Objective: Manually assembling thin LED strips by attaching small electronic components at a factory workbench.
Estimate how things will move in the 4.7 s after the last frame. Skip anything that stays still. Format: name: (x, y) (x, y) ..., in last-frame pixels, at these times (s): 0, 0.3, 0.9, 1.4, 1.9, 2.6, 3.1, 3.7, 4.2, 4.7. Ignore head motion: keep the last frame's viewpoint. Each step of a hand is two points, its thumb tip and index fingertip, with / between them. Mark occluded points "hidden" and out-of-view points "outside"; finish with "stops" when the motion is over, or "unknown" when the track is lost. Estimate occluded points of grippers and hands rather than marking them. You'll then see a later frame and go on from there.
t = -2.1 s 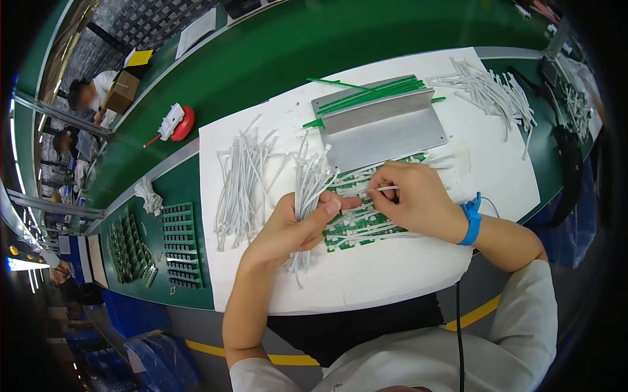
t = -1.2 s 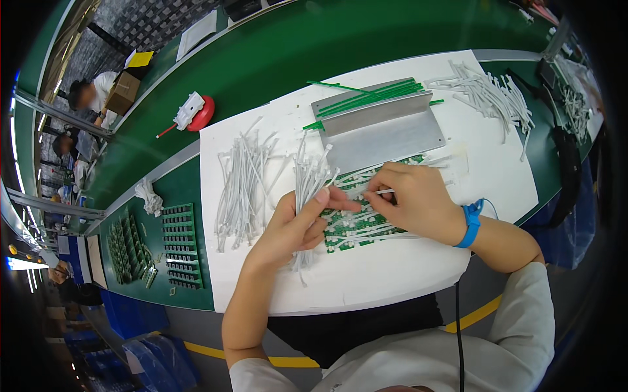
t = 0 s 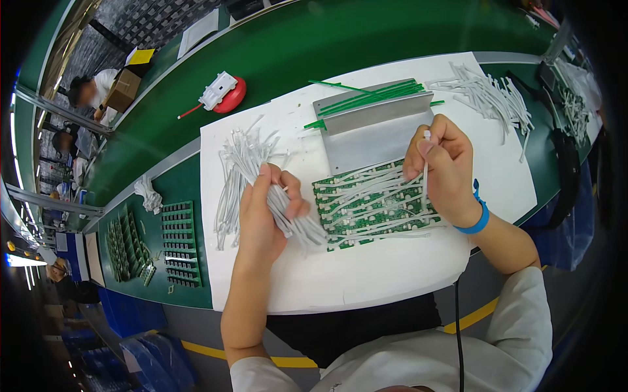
bundle of white wires: (275, 196) (314, 213) (311, 207) (311, 207) (309, 207) (313, 209) (314, 209) (310, 208) (309, 209) (304, 208)
white connector wire: (425, 171) (384, 208) (390, 207) (385, 200) (403, 200) (399, 199) (389, 207) (398, 201) (395, 198) (391, 195)
left hand: (262, 162)/(278, 181) (339, 196)/(353, 201) (349, 212)/(351, 210) (343, 199)/(346, 211) (341, 201)/(341, 216) (355, 218)/(335, 214) (351, 219)/(331, 210) (347, 209)/(330, 222) (347, 213)/(332, 221) (339, 210)/(330, 212)
right hand: (417, 147)/(427, 152) (361, 214)/(375, 209) (362, 219)/(374, 210) (368, 211)/(371, 203) (386, 207)/(387, 202) (375, 218)/(377, 213) (372, 219)/(372, 210) (382, 210)/(386, 205) (378, 209)/(380, 202) (375, 207)/(379, 201)

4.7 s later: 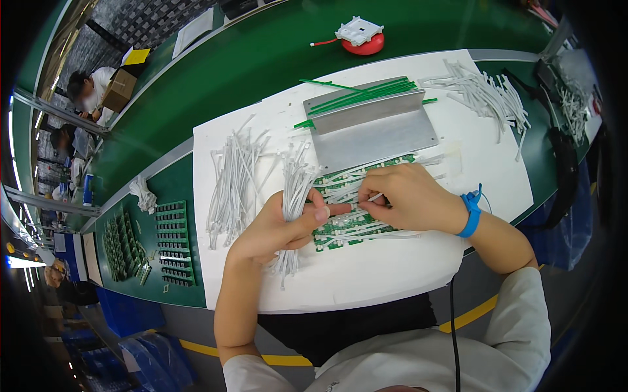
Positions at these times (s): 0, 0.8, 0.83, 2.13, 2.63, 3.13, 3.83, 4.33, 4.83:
bundle of white wires: (293, 208) (294, 209) (294, 209) (317, 217) (317, 217) (298, 217) stops
white connector wire: hidden hidden hidden hidden (358, 204) (399, 176) (396, 207) (393, 213) (392, 210)
left hand: (328, 210)/(320, 212) (326, 208)/(320, 215) (326, 208)/(320, 214) (334, 208)/(341, 224) (333, 194)/(340, 219) (309, 184)/(316, 221) (314, 191)/(337, 211) stops
right hand: (367, 206)/(370, 201) (366, 205)/(371, 203) (366, 206)/(371, 203) (351, 206)/(355, 188) (346, 215)/(341, 205) (379, 190)/(376, 185) (376, 218)/(368, 209) (372, 219)/(375, 214) (374, 214)/(378, 211)

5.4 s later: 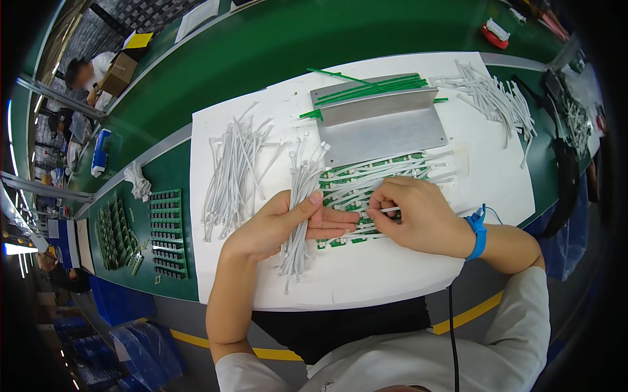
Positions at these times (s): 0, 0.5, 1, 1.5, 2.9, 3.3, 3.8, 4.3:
bundle of white wires: (300, 211) (300, 211) (304, 207) (331, 221) (328, 225) (311, 216) (305, 216) (305, 216)
white connector wire: hidden hidden hidden (349, 206) (371, 225) (404, 209) (395, 222) (393, 220)
left hand: (320, 185)/(344, 200) (321, 185)/(344, 199) (321, 191)/(330, 212) (354, 212)/(355, 234) (357, 222)/(358, 234) (343, 214)/(340, 237) (337, 217)/(346, 232) (342, 221)/(324, 235)
right hand: (377, 215)/(381, 211) (372, 213)/(378, 208) (373, 211)/(380, 206) (366, 211)/(370, 196) (371, 236)/(372, 227) (386, 226)/(386, 219) (384, 231)/(384, 226) (381, 225)/(381, 220)

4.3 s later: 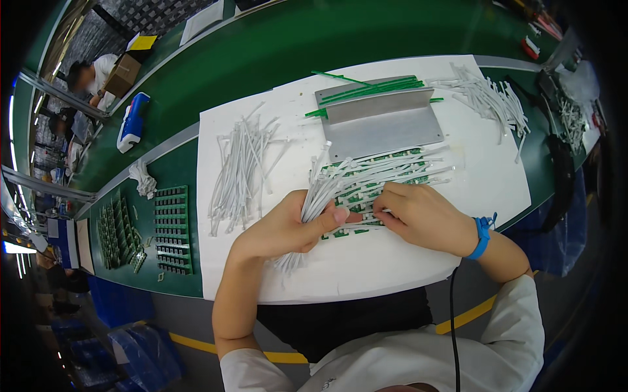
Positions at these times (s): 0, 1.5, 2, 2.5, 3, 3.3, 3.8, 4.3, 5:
bundle of white wires: (312, 208) (303, 199) (329, 218) (332, 213) (310, 204) (322, 213) (318, 211) stops
white connector wire: hidden hidden (338, 214) (344, 204) (377, 204) (409, 228) (408, 232) (403, 224) (401, 233)
left hand: (347, 211)/(330, 225) (317, 171)/(329, 195) (343, 196)/(350, 223) (351, 195)/(354, 218) (313, 159)/(322, 191) (349, 199)/(352, 222) (355, 211)/(357, 209) (356, 215)/(357, 213) (354, 216)/(359, 212)
right hand: (383, 218)/(383, 213) (379, 204)/(386, 193) (357, 200)/(359, 187) (359, 198)/(362, 189) (435, 183)/(426, 181) (390, 224)/(384, 218) (386, 231)/(389, 227) (381, 223)/(385, 222) (377, 227)/(382, 225)

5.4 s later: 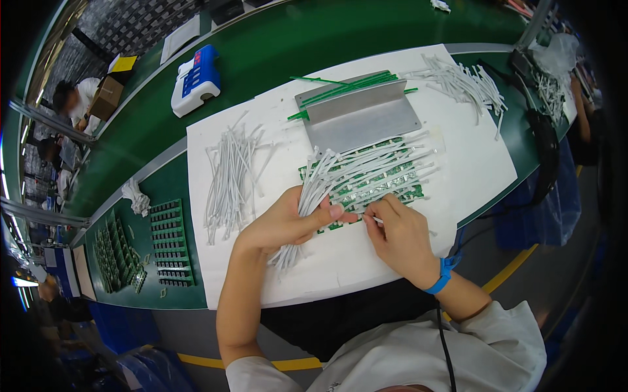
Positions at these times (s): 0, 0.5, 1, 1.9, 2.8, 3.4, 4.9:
bundle of white wires: (308, 206) (307, 207) (308, 205) (311, 181) (311, 190) (311, 191) (307, 185)
left hand: (344, 208)/(348, 207) (345, 211)/(348, 210) (339, 203)/(339, 208) (306, 137)/(314, 165) (351, 212)/(343, 152) (348, 215)/(347, 164) (320, 195)/(320, 158)
right hand: (368, 221)/(373, 218) (370, 217)/(374, 216) (369, 221)/(372, 218) (389, 138)/(399, 130) (370, 157)/(366, 147) (373, 156)/(375, 153) (365, 171)/(355, 160)

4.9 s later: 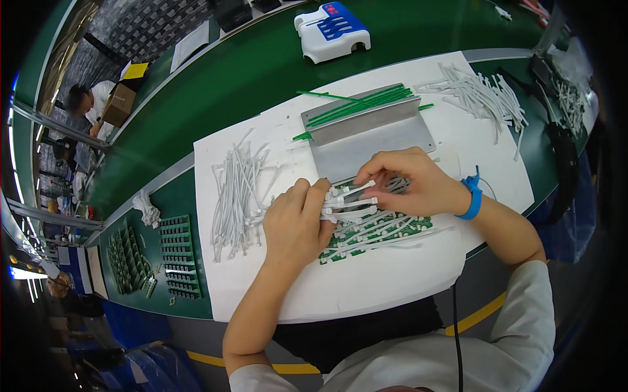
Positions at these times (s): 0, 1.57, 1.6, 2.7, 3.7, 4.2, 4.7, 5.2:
bundle of white wires: (312, 209) (317, 220) stops
white connector wire: (349, 204) (396, 188) (396, 188) (395, 183) stops
left hand: (325, 218)/(325, 182) (331, 237)/(361, 199) (330, 237)/(360, 198) (337, 235)/(358, 195) (338, 237)/(357, 192) (338, 235)/(359, 192) (333, 234)/(360, 192) (332, 233)/(361, 192)
right hand: (371, 199)/(361, 187) (378, 194)/(379, 188) stops

